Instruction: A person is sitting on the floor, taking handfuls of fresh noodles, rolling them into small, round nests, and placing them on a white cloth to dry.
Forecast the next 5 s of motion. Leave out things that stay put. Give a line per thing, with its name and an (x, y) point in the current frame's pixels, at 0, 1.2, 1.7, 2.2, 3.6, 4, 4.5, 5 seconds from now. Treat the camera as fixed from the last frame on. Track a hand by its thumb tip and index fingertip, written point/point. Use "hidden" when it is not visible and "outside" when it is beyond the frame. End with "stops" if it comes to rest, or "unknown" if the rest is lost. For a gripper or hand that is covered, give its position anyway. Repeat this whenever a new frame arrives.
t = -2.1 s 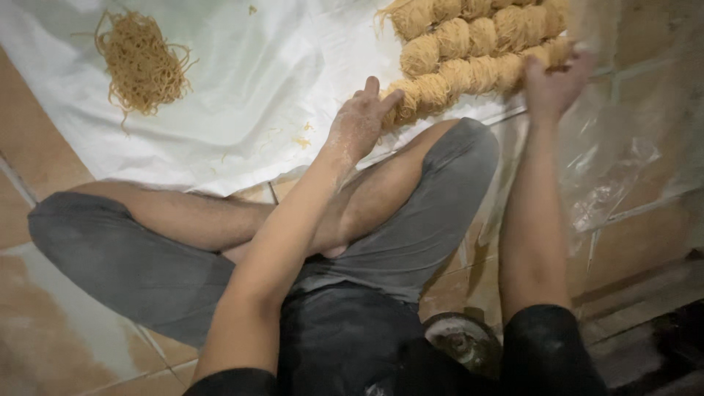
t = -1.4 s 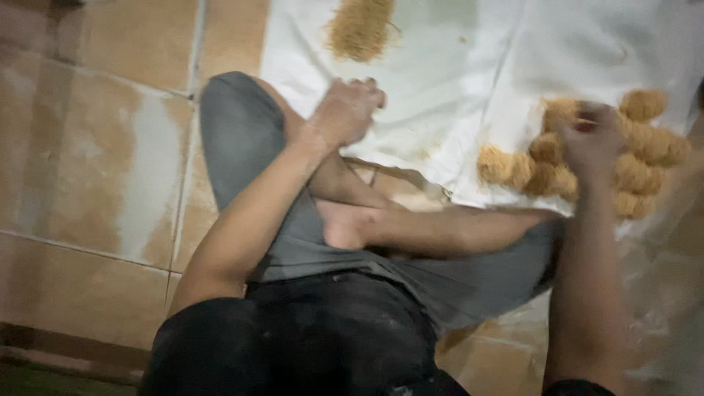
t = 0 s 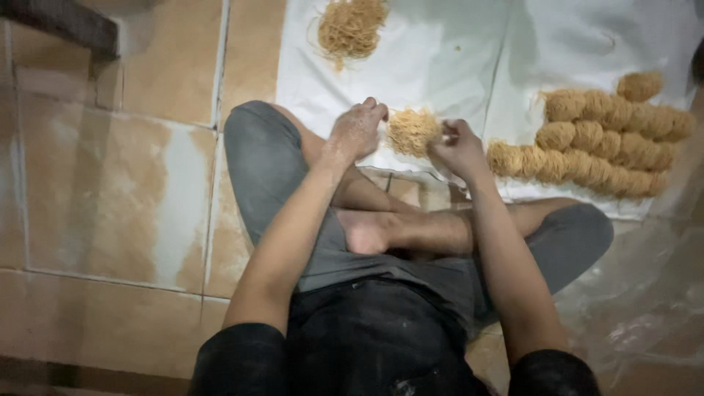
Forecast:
portion of yellow noodles: (414, 131) (435, 132) (426, 136) (450, 133) (488, 124) (479, 112) (417, 94) (399, 82)
left hand: (387, 138)/(387, 122) (391, 139)/(417, 114) (404, 118)/(413, 107) (436, 134)/(477, 109) (406, 138)/(421, 95) (494, 147)/(503, 94) (455, 89)/(436, 104) (458, 104)/(430, 114)
right hand: (431, 150)/(445, 129) (466, 138)/(470, 113) (460, 147)/(449, 125) (456, 146)/(450, 109) (515, 128)/(519, 91) (488, 132)/(479, 101) (451, 125)/(464, 66) (398, 133)/(397, 115)

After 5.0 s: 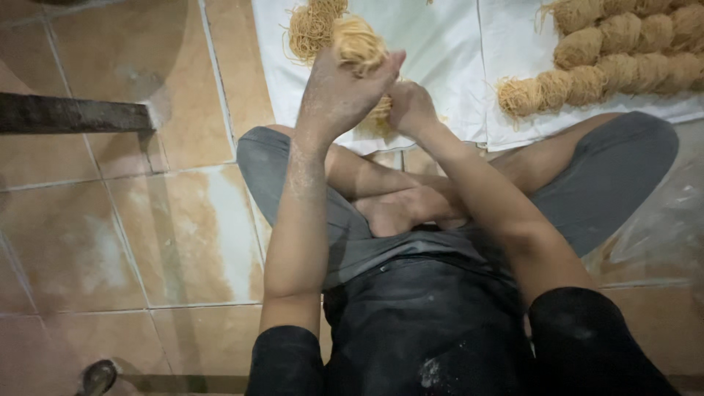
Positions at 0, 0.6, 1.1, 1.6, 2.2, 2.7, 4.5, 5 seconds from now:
portion of yellow noodles: (361, 61) (393, 92) (422, 98) (380, 95) (359, 70) (418, 68) (422, 16) (341, 58)
left hand: (403, 63)/(382, 83) (373, 107)/(374, 99) (434, 75)/(394, 107) (381, 59)/(358, 107) (397, 76)/(376, 71) (415, 38)/(440, 50) (487, 0)/(454, 6) (390, 51)/(386, 64)
right hand: (390, 108)/(386, 91) (374, 116)/(389, 83) (418, 109)/(407, 72) (378, 117)/(364, 94) (441, 103)/(427, 100) (448, 87)/(424, 69) (495, 23)/(524, 14) (366, 106)/(365, 121)

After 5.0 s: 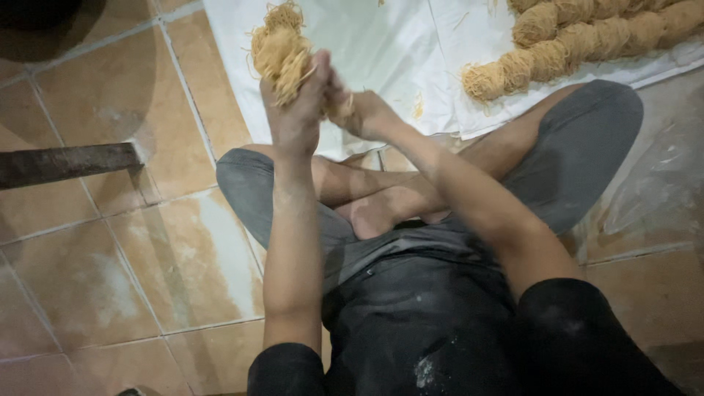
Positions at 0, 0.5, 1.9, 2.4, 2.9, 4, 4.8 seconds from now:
portion of yellow noodles: (295, 75) (293, 101) (321, 104) (355, 98) (366, 83) (353, 94) (344, 85)
left hand: (327, 64)/(328, 76) (316, 90)/(309, 102) (317, 77)/(329, 82) (355, 69)/(372, 93) (340, 62)/(371, 96) (377, 76)/(363, 52) (305, 36)/(343, 72)
right hand: (334, 115)/(339, 128) (394, 106)/(387, 108) (395, 92)/(389, 90) (359, 106)/(365, 91) (366, 98)/(360, 82) (375, 111)/(375, 39) (361, 107)/(343, 79)

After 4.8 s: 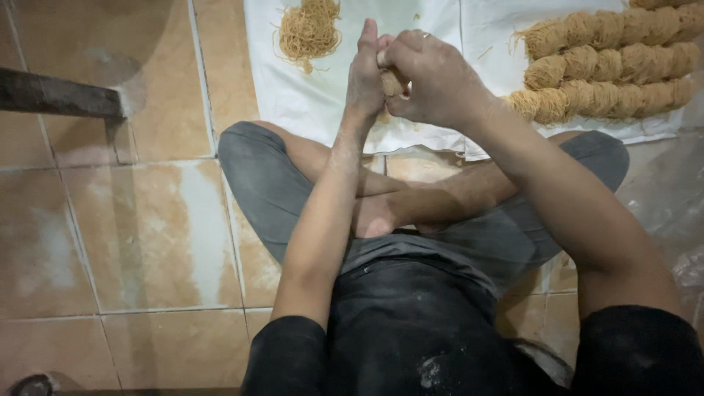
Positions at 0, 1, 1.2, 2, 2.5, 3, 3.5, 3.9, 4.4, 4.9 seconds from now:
portion of yellow noodles: (392, 82) (386, 106) (393, 127) (384, 112) (382, 113) (404, 116) (373, 104) (365, 96) (396, 115) (408, 120)
left hand: (371, 26)/(395, 70) (384, 74)/(390, 94) (418, 105)/(407, 96) (365, 81)/(389, 101) (368, 88)/(390, 111) (407, 79)/(418, 96) (369, 78)/(379, 88) (350, 62)/(369, 82) (388, 73)/(404, 98) (410, 89)/(412, 95)
right hand: (399, 108)/(391, 77) (392, 150)/(386, 137) (405, 159)/(413, 134) (391, 121)/(390, 114) (382, 137)/(394, 139) (402, 136)/(397, 110) (375, 108)/(381, 98) (377, 132)/(372, 121) (396, 138)/(395, 113) (407, 132)/(411, 119)

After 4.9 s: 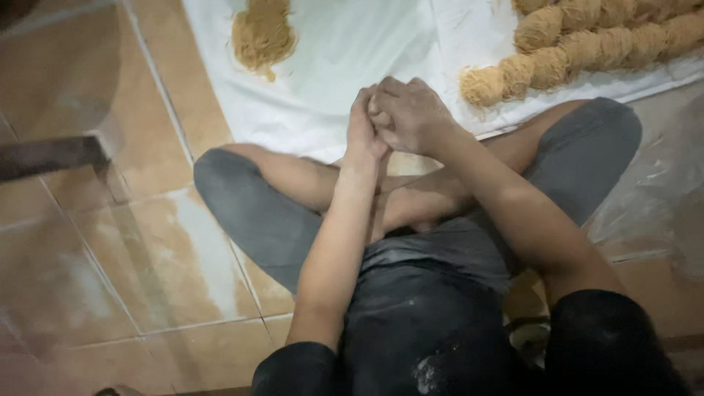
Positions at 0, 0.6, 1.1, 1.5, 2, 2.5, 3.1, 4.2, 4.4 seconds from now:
portion of yellow noodles: (381, 119) (485, 75) (486, 80) (462, 96) stops
left hand: (378, 83)/(382, 89) (481, 102)/(491, 85) (482, 119)/(506, 70) (463, 121)/(454, 88) (392, 151)/(388, 122) (251, 196)/(226, 181) (245, 193)/(224, 186) stops
right hand: (380, 133)/(383, 117) outside outside/(555, 7) (622, 8)/(647, 9) (702, 38)/outside (622, 53)/(675, 39) (557, 61)/(576, 43) (494, 86)/(515, 66) (470, 109)/(492, 84)

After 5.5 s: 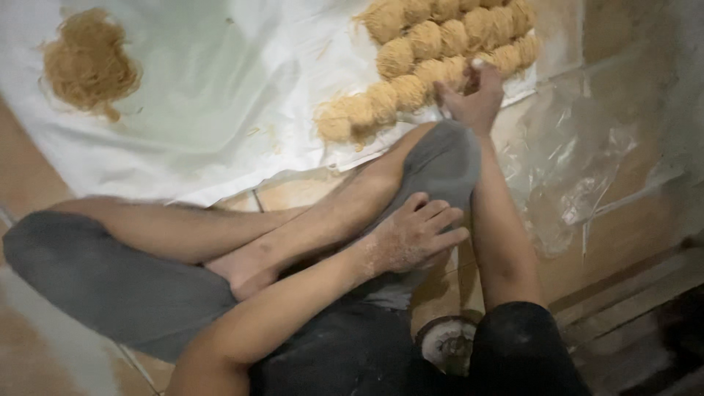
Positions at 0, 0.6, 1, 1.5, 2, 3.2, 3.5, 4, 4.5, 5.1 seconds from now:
portion of yellow noodles: (90, 63) (90, 63) (90, 63) (84, 73) (151, 118) (239, 152) (240, 149) (229, 158) (241, 151) (238, 154)
left hand: (450, 237)/(462, 238) (440, 234)/(451, 224) (420, 229)/(435, 221) (87, 145)/(78, 141) (103, 146)/(87, 136) (198, 179)/(189, 162) (205, 179)/(197, 148) (235, 180)/(208, 134) (228, 173)/(222, 160) (239, 177)/(228, 160)
right hand: (435, 78)/(466, 66) (505, 62)/(543, 42) (405, 17)/outside (113, 114)/(55, 21) (151, 139)/(135, 119) (268, 145)/(254, 120) (270, 156)/(264, 130) (255, 169)/(230, 152) (257, 156)/(244, 134) (234, 183)/(215, 171)

